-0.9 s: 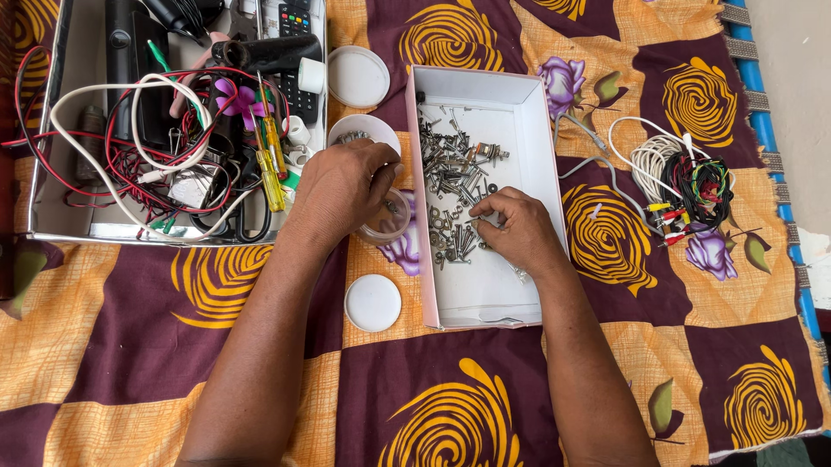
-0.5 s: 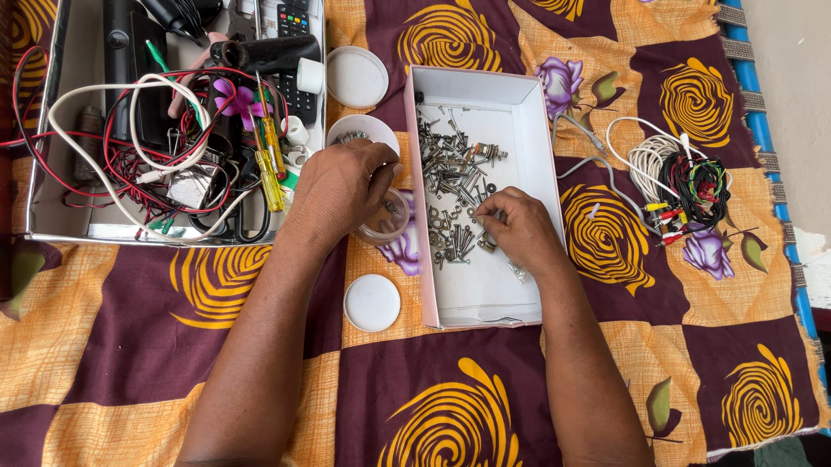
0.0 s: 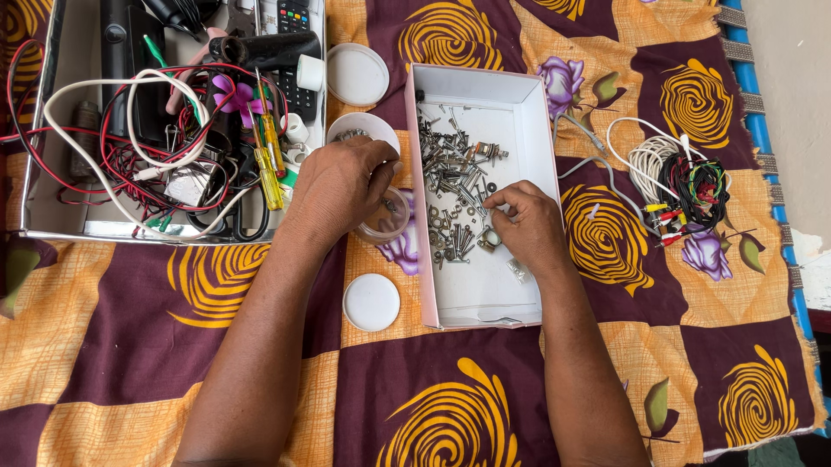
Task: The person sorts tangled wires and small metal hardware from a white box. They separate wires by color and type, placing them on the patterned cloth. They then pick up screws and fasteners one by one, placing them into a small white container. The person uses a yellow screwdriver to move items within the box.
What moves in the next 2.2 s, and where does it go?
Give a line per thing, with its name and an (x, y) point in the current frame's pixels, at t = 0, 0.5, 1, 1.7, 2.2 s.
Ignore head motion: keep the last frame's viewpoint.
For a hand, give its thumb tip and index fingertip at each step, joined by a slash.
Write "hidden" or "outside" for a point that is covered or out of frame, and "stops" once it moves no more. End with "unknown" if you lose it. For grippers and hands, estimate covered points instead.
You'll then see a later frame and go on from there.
left hand: (391, 168)/(390, 161) (391, 168)/(390, 161) (395, 170)/(395, 161) (472, 224)/(473, 213) (392, 203)/(396, 193)
right hand: (491, 215)/(487, 207) (477, 225)/(480, 220) (481, 218)/(483, 215) (490, 219)/(479, 217) (486, 205)/(482, 197)

